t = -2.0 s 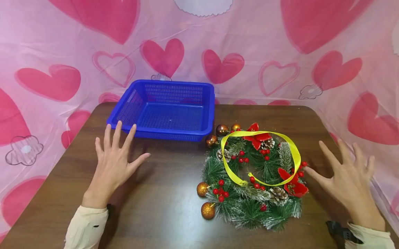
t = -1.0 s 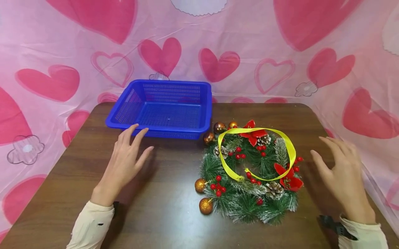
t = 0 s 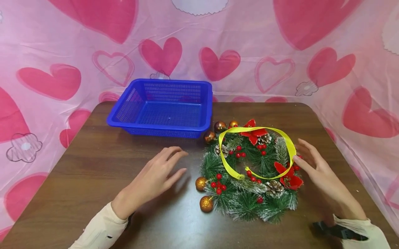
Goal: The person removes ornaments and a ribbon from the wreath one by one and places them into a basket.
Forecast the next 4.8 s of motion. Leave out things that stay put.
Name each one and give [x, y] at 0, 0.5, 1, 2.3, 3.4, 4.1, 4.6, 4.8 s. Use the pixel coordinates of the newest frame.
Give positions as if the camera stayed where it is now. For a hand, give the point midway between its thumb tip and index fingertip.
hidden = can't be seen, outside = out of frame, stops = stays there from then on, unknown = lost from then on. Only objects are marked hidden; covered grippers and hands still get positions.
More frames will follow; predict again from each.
gold glitter ball ornament: [206, 204] [206, 204] [206, 203] [199, 187] [212, 193] [214, 194] [208, 180] [203, 172]
left hand: [186, 163] [208, 196] [208, 208] [200, 193] [214, 197] [218, 198] [211, 183] [207, 175]
right hand: [298, 150] [294, 152] [291, 157] stops

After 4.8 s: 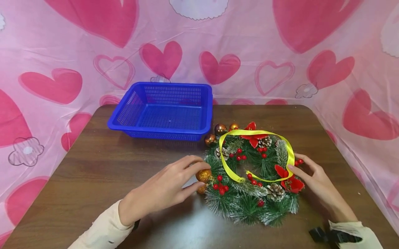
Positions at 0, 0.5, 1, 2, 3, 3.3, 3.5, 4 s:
gold glitter ball ornament: [204, 175] [194, 153] [192, 140] [183, 118] [175, 117] [173, 117] [173, 118] hidden
left hand: [208, 178] [197, 156] [195, 142] [183, 119] [175, 116] stops

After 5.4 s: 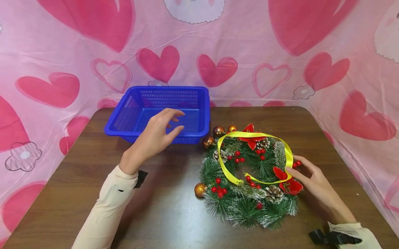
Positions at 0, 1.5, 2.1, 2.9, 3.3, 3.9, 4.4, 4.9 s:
left hand: [183, 121] [204, 166] [207, 179] [205, 191] [203, 196] [203, 196] [202, 192] [201, 189]

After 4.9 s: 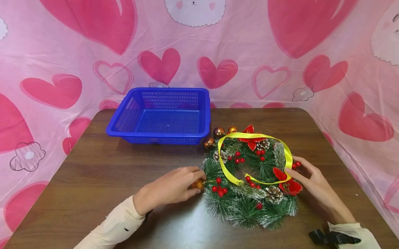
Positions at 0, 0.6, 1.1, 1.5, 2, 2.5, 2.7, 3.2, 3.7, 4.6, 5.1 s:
gold glitter ball ornament: [198, 184] [198, 179] [202, 181] [206, 180] [212, 177] [218, 174] [219, 178] [220, 171] [222, 170] [218, 169] [217, 170]
left hand: [202, 188] [202, 183] [208, 186] [212, 183] [218, 181] [224, 177] [225, 182] [226, 175] [227, 172] [224, 172] [224, 175]

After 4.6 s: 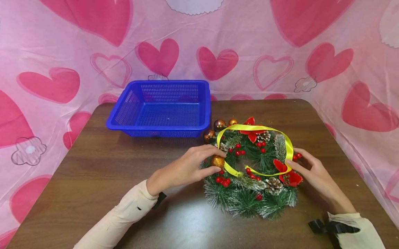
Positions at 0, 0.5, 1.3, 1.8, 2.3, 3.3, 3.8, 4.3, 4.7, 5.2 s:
gold glitter ball ornament: [218, 162] [217, 163] [210, 171] hidden hidden [180, 134] [164, 123] [159, 118] [160, 112] [159, 108]
left hand: [224, 165] [224, 168] [215, 175] [215, 175] [213, 167] [189, 137] [175, 124] [168, 117] [168, 112] [167, 109]

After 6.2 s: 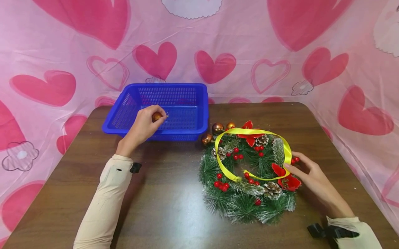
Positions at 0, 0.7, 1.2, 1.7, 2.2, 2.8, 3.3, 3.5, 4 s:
left hand: [164, 117] [165, 120] [165, 121] [171, 121] [183, 127] [193, 136] [198, 141] [199, 143] [203, 149]

